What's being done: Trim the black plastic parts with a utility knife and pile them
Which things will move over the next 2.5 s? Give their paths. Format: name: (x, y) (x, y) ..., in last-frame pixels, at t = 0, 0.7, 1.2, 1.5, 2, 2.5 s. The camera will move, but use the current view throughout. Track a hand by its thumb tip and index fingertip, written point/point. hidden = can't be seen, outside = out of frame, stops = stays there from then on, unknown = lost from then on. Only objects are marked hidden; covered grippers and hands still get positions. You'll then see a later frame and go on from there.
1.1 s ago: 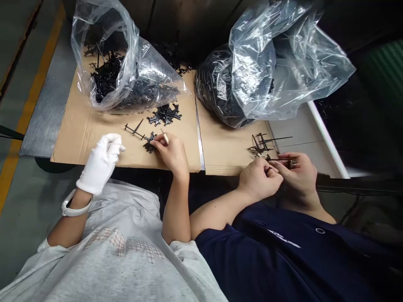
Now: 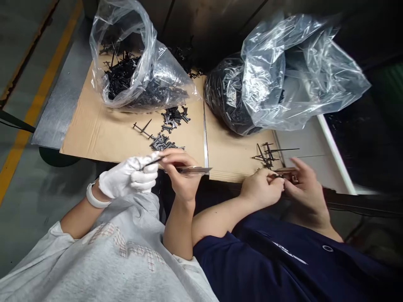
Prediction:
utility knife: (191, 170) (160, 178) (163, 182) (163, 183) (159, 178) (190, 170)
black plastic part: (153, 162) (154, 171) (157, 173) (156, 176) (152, 174) (156, 174)
left hand: (163, 151)/(141, 171) (152, 159)/(142, 186) unknown
right hand: (163, 161)/(159, 160) (152, 180)/(144, 152) (156, 187)/(148, 156) (155, 187)/(146, 158) (158, 185)/(144, 161) (162, 165)/(149, 163)

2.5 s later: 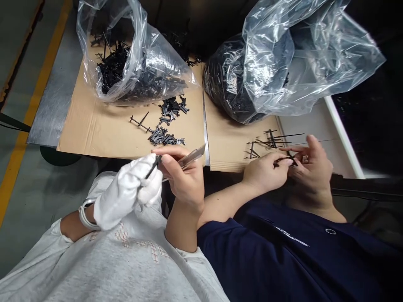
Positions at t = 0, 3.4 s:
utility knife: (188, 159) (179, 163)
left hand: (157, 156)/(138, 186) (148, 150)/(149, 167)
right hand: (158, 155)/(145, 155) (151, 168)/(145, 157)

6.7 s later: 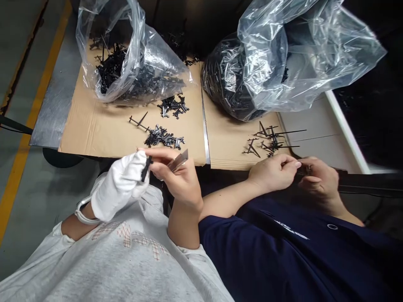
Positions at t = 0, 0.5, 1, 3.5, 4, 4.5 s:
utility knife: (176, 163) (179, 155) (174, 108) (177, 155) (165, 131) (187, 110)
black plastic part: hidden hidden hidden (139, 163) (151, 132) hidden
right hand: (148, 161)/(135, 159) (146, 155)/(151, 154) (162, 116)/(166, 118) (142, 156)/(138, 154) (150, 132)/(156, 139) (180, 117)/(177, 118)

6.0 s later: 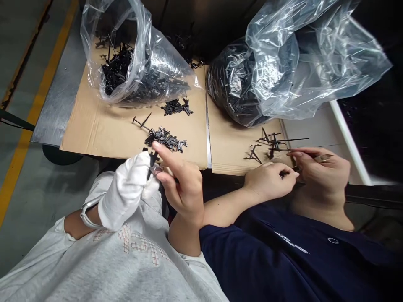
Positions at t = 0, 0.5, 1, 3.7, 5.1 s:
utility knife: (158, 169) (166, 172) (192, 160) (179, 176) (187, 142)
black plastic part: hidden hidden hidden (151, 172) (157, 137)
left hand: (157, 150)/(143, 181) (155, 153)/(143, 187) (163, 158)/(133, 184) (151, 175)/(160, 162) (152, 136)/(151, 142)
right hand: (157, 174)/(147, 143) (166, 176)/(147, 149) (161, 157)/(146, 154) (159, 187)/(144, 154) (154, 137)/(158, 140)

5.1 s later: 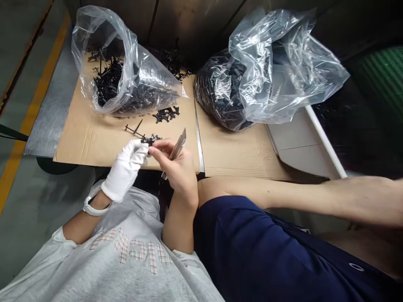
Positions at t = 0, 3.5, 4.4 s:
utility knife: (176, 149) (172, 174) (170, 117)
left hand: (144, 145)/(143, 150) (143, 180)/(144, 181) (117, 141)/(115, 151)
right hand: (145, 146)/(150, 148) (144, 177)/(136, 174) (169, 120)/(164, 120)

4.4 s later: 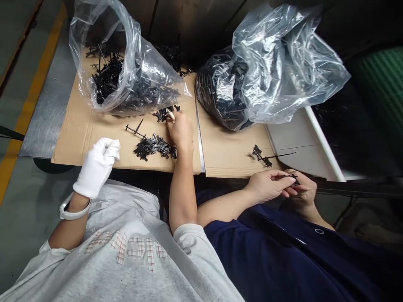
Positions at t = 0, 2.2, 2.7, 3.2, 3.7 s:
utility knife: (171, 116) (147, 204) (175, 183) (172, 180) (137, 135)
left hand: (117, 141)/(116, 151) (288, 176)/(290, 184) (181, 161)/(161, 190) (155, 182)/(144, 178) (102, 133)/(101, 135)
right hand: (170, 119)/(165, 119) (140, 209)/(120, 181) (146, 184)/(138, 178) (137, 190)/(143, 177) (134, 143)/(130, 142)

